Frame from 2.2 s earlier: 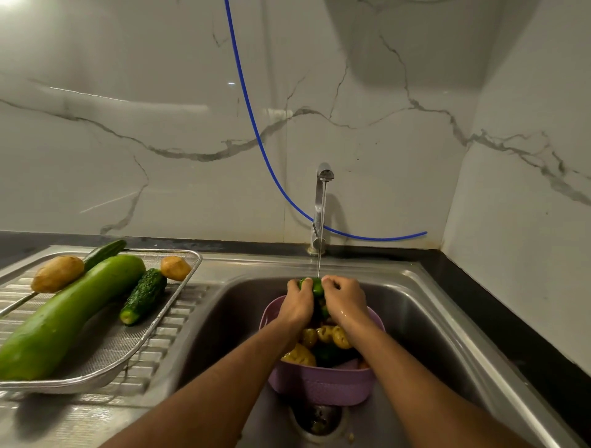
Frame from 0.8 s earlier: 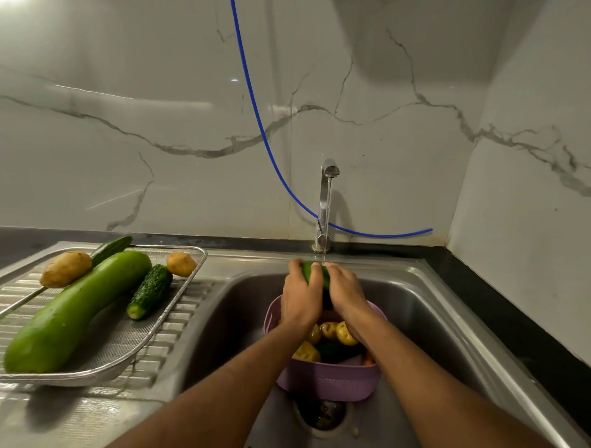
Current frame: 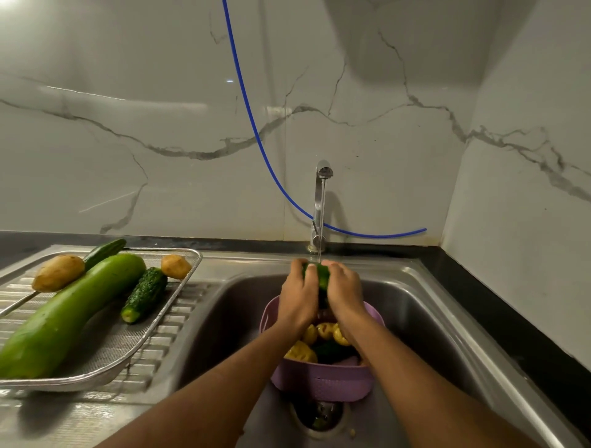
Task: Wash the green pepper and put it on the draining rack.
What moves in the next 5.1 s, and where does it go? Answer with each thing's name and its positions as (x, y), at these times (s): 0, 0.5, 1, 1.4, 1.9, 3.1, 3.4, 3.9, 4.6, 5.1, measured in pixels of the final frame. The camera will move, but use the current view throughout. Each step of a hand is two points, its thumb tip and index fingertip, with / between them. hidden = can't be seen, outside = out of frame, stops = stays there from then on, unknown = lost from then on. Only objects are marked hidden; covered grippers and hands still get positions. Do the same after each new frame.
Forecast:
green bell pepper: (319, 276) (317, 274) (317, 283) (322, 289) (318, 280) (309, 276) (305, 275) (307, 278) (319, 285) (314, 271)
left hand: (314, 263)/(318, 267) (299, 261)/(311, 266) (328, 267)/(320, 271) (318, 272)/(323, 272) (312, 264)/(323, 262) (296, 265)/(300, 268) (295, 261)/(299, 263) (293, 265)/(304, 273) (310, 266)/(322, 271) (316, 266)/(313, 268)
right hand: (330, 262)/(321, 263) (325, 259)/(318, 270) (333, 260)/(322, 275) (329, 265)/(318, 276) (323, 252)/(317, 269) (307, 270)/(311, 267) (309, 253)/(308, 258) (321, 255)/(310, 286) (323, 264)/(319, 268) (325, 258)/(313, 265)

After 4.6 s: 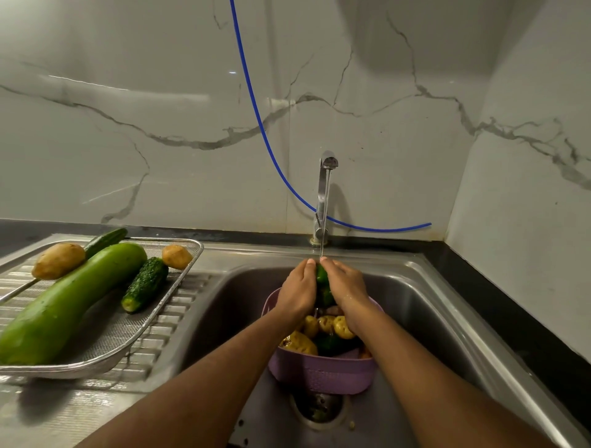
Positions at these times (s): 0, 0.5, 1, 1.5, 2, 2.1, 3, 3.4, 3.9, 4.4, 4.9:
green bell pepper: (321, 278) (317, 264) (310, 281) (318, 267) (322, 265) (325, 264) (317, 284) (315, 260) (314, 268) (315, 271) (308, 267)
left hand: (312, 258)/(324, 264) (319, 258)/(316, 260) (305, 262)/(306, 269) (320, 259)/(321, 260) (316, 257)/(319, 262) (320, 256)/(322, 251) (316, 259)/(328, 281) (311, 253)/(317, 246) (309, 252)/(317, 254) (325, 253)/(317, 255) (305, 251)/(307, 253)
right hand: (326, 256)/(321, 261) (328, 251)/(316, 257) (316, 260)/(315, 251) (329, 250)/(316, 251) (329, 252)/(316, 251) (332, 248)/(320, 250) (323, 257)/(314, 259) (323, 251)/(319, 244) (320, 257)/(318, 251) stops

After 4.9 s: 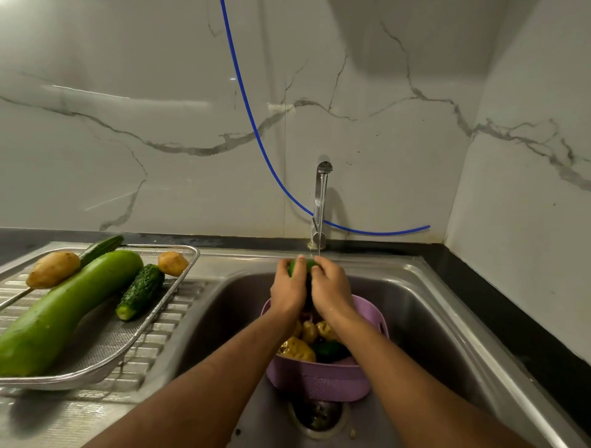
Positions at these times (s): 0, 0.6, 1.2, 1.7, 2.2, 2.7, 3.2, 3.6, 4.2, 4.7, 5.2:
green bell pepper: (305, 272) (304, 266) (311, 265) (311, 268) (304, 281) (320, 272) (306, 277) (308, 272) (306, 267) (292, 261) (302, 269)
left hand: (301, 255)/(304, 258) (309, 251)/(310, 253) (318, 252)/(320, 254) (318, 258)/(319, 259) (299, 267)/(315, 277) (327, 263)/(326, 259) (297, 265)/(313, 272) (297, 258)/(296, 266) (309, 259)/(312, 256) (289, 248)/(289, 242) (295, 253)/(304, 254)
right hand: (316, 262)/(310, 255) (320, 258)/(311, 265) (328, 253)/(313, 262) (324, 262)/(312, 272) (315, 259)/(309, 263) (331, 267)/(315, 275) (317, 255)/(308, 262) (319, 259)/(313, 275) (321, 257)/(316, 258) (309, 253)/(297, 253) (321, 261)/(311, 263)

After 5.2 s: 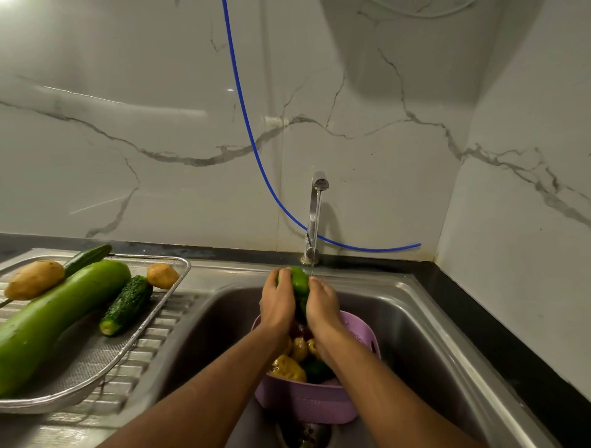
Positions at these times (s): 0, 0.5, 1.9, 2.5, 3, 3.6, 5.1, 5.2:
green bell pepper: (295, 285) (310, 286) (311, 290) (306, 286) (306, 304) (312, 301) (314, 273) (312, 273)
left hand: (289, 269)/(298, 270) (305, 276)/(314, 266) (321, 279)/(321, 279) (293, 258)/(316, 284) (291, 279)/(300, 298) (313, 307)/(303, 277) (291, 288)/(301, 288) (290, 281)/(298, 286)
right hand: (314, 278)/(304, 278) (319, 279)/(308, 288) (327, 279)/(310, 298) (299, 274)/(313, 278) (307, 296)/(309, 303) (327, 298)/(327, 300) (333, 281)/(332, 257) (331, 274)/(332, 255)

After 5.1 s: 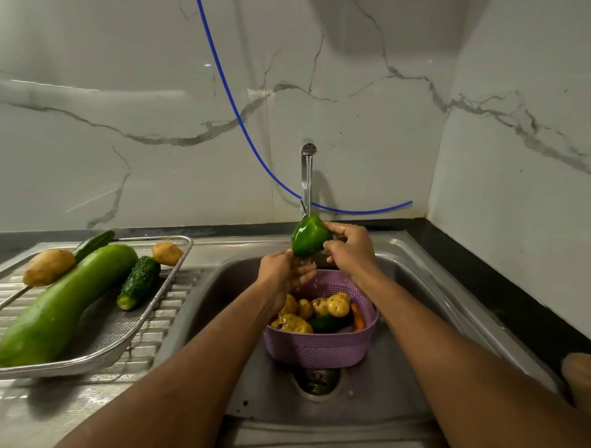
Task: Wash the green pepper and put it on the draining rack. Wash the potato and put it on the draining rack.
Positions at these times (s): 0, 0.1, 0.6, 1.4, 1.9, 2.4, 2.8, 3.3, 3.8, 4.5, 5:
green bell pepper: (310, 236) (309, 237) (329, 240) (343, 237) (333, 276) (337, 252) (332, 268) (225, 234) (92, 311) (113, 300) (104, 308)
left hand: (291, 253)/(300, 253) (288, 246)/(297, 251) (305, 241)/(306, 234) (324, 221)/(319, 237) (319, 248)/(314, 261) (326, 237)/(316, 250) (343, 268)/(330, 252) (238, 252)/(211, 204) (84, 348)/(107, 281) (158, 299)/(159, 261) (340, 294)/(333, 279)
right hand: (329, 242)/(326, 220) (326, 236)/(326, 218) (347, 241)/(344, 245) (373, 216)/(361, 238) (357, 244)/(354, 262) (363, 226)/(354, 244) (356, 228)/(343, 248) (340, 253)/(338, 254) (331, 265)/(336, 253) (330, 269)/(333, 260) (333, 271)/(330, 275)

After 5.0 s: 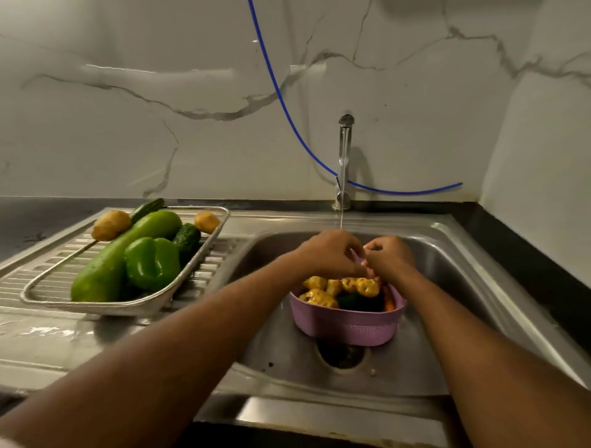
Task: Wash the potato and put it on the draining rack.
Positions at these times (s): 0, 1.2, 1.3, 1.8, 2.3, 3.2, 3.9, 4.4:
small yellow potato: (368, 286) (357, 273) (354, 260) (345, 243) (333, 245) (338, 242) (339, 256) (336, 254)
left hand: (369, 273)/(363, 258) (360, 283)/(352, 260) (357, 271)/(347, 249) (353, 258)/(350, 238) (345, 257)/(338, 232) (351, 250)/(339, 230) (345, 271)/(341, 231) (341, 274)/(341, 242)
right hand: (364, 251)/(361, 255) (373, 248)/(372, 246) (368, 244)/(368, 245) (342, 229)/(344, 232) (333, 234)/(335, 227) (343, 228)/(344, 237) (338, 229)/(343, 234) (336, 233)/(340, 239)

